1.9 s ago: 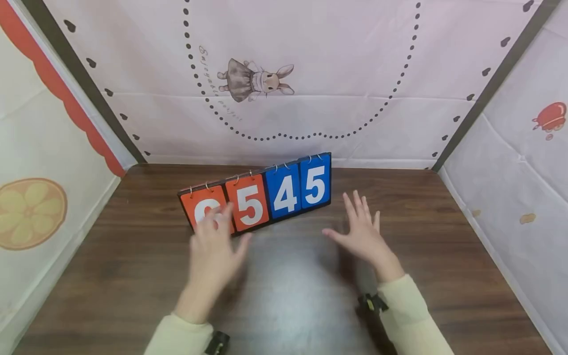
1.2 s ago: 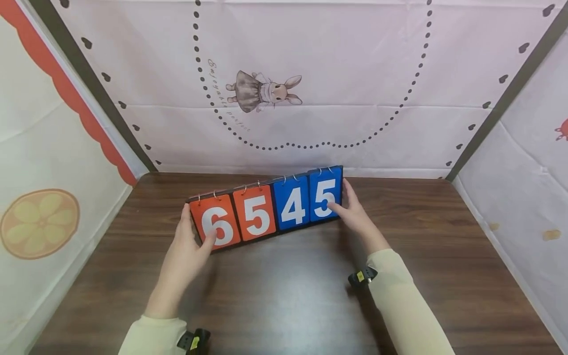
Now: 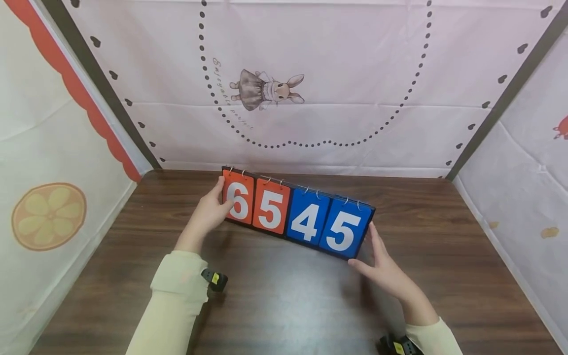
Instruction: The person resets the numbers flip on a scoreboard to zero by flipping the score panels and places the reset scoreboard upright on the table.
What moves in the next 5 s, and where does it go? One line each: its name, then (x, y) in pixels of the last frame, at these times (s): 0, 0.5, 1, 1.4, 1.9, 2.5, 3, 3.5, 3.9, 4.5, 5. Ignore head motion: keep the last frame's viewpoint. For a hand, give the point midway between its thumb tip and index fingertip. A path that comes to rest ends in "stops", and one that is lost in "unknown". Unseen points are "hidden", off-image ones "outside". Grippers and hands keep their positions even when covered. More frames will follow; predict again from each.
red and blue flip scoreboard: (290, 212) (298, 214) (300, 219) (302, 218) (304, 217) (303, 217) (295, 215) stops
right hand: (348, 238) (351, 261) (346, 277) (343, 281) (365, 249) (337, 235) (326, 237) (329, 249) (329, 251) (343, 236) (360, 230)

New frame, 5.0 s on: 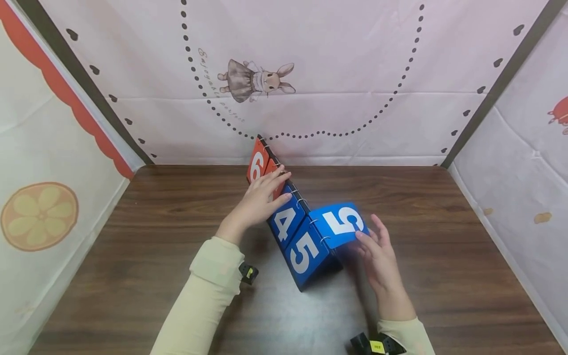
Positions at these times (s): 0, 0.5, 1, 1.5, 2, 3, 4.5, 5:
left hand: (280, 185) (276, 182) (266, 177) (272, 190) (280, 192) (278, 192) unknown
right hand: (353, 222) (348, 223) (327, 236) (335, 236) (340, 231) (331, 234) (332, 234) (319, 237)

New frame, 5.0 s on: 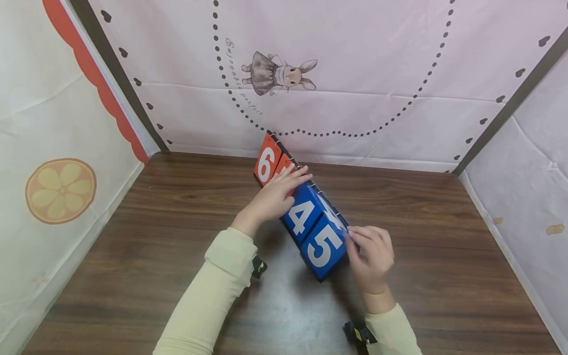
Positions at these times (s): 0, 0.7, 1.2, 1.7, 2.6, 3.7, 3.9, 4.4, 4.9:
left hand: (293, 185) (285, 202) (279, 218) (274, 250) (272, 168) (288, 169) stops
right hand: (336, 231) (332, 237) (338, 238) (341, 237) (339, 235) (344, 233) (344, 233) (346, 230) (347, 249)

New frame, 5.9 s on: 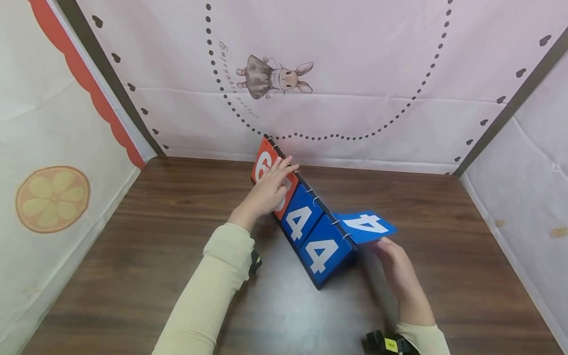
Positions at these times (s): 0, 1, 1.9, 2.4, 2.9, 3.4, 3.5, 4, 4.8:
right hand: (358, 232) (339, 229) (330, 233) (325, 240) (336, 242) (338, 253) (340, 251) (335, 248) (335, 245)

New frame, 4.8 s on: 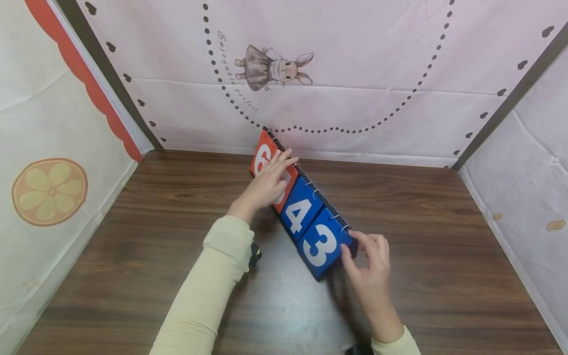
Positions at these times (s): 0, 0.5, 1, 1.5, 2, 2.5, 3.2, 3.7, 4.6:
right hand: (335, 238) (346, 224) (342, 232) (340, 230) unknown

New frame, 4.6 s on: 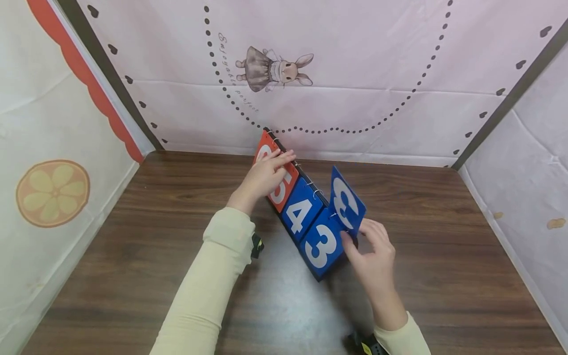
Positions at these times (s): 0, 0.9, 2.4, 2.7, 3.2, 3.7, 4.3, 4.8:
right hand: (335, 227) (325, 232) (332, 242) (330, 226) (338, 223) (346, 228) (351, 221) (367, 206)

